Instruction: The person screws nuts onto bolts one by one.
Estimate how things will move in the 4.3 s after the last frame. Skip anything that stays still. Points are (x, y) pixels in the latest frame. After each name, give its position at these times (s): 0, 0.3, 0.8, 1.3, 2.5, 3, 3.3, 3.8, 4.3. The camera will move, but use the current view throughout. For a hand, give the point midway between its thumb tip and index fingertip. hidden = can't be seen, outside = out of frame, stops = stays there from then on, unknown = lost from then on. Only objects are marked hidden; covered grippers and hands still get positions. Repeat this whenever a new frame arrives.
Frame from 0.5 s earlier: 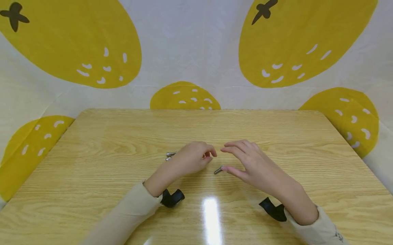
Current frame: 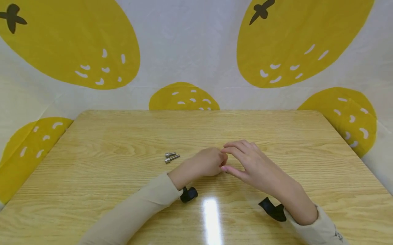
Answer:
silver bolt: hidden hidden hidden hidden (197, 170) (200, 169) (204, 166) (209, 164) (209, 163)
silver hex nut: (228, 171) (228, 171) (228, 171) (228, 171) (228, 171) (232, 173) (231, 170) (224, 163) (219, 164)
left hand: (224, 170) (223, 170) (221, 172) (212, 161) (193, 173) (197, 172) (200, 170) (204, 167) (205, 167)
right hand: (222, 162) (222, 163) (221, 164) (224, 162) (226, 174) (230, 177) (230, 173) (223, 166) (217, 167)

